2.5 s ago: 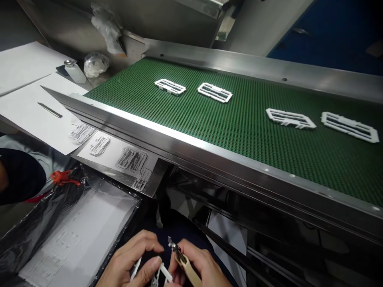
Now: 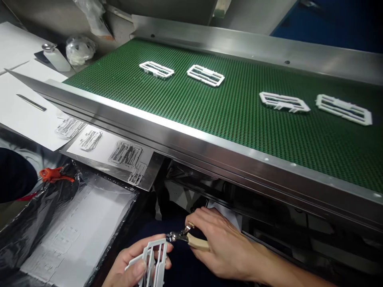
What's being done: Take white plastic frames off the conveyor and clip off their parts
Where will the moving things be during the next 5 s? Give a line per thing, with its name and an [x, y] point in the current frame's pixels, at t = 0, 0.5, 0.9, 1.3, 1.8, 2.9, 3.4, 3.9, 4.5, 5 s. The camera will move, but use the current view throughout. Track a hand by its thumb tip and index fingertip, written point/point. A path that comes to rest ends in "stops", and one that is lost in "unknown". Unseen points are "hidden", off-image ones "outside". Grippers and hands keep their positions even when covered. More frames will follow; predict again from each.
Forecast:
cutting pliers with beige handles: [187, 237] [186, 240] [186, 236] [184, 235] [174, 241] [165, 181] [154, 163] [145, 149] [143, 146] [143, 146]
white plastic frame: hidden hidden hidden [139, 259] [133, 242] [129, 259] [125, 261] [123, 246] [123, 227] [87, 204]
white plastic frame: hidden hidden hidden [161, 241] [160, 240] [144, 239] [126, 246] [123, 235] [126, 216] [100, 182]
right hand: [198, 245]/[192, 237] [199, 249]/[197, 241] [194, 239]/[202, 239] [181, 249]/[184, 240] [170, 254]/[175, 240] [163, 182]/[161, 192] [146, 149]/[150, 149] [142, 150]/[145, 151] [122, 204]/[123, 201] [98, 171]/[103, 171]

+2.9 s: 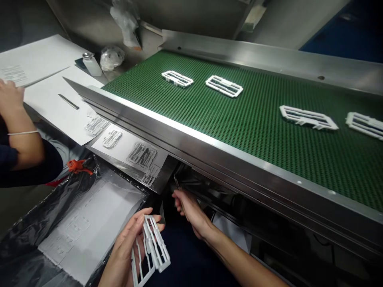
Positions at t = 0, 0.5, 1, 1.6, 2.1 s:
cutting pliers with beige handles: [178, 187] [168, 168] [160, 152] [159, 149] [159, 149]
white plastic frame: [141, 260] [136, 261] [134, 246] [135, 226] [104, 199]
white plastic frame: [156, 242] [138, 246] [135, 234] [138, 216] [117, 179]
left hand: [147, 214]/[149, 207] [131, 222]/[137, 210] [125, 215]/[134, 205] [130, 200]/[136, 193] [96, 178]/[105, 174]
right hand: [176, 187]/[172, 197] [161, 152]/[164, 153] [157, 153]/[159, 154] [136, 204]/[136, 200] [117, 168]/[120, 169]

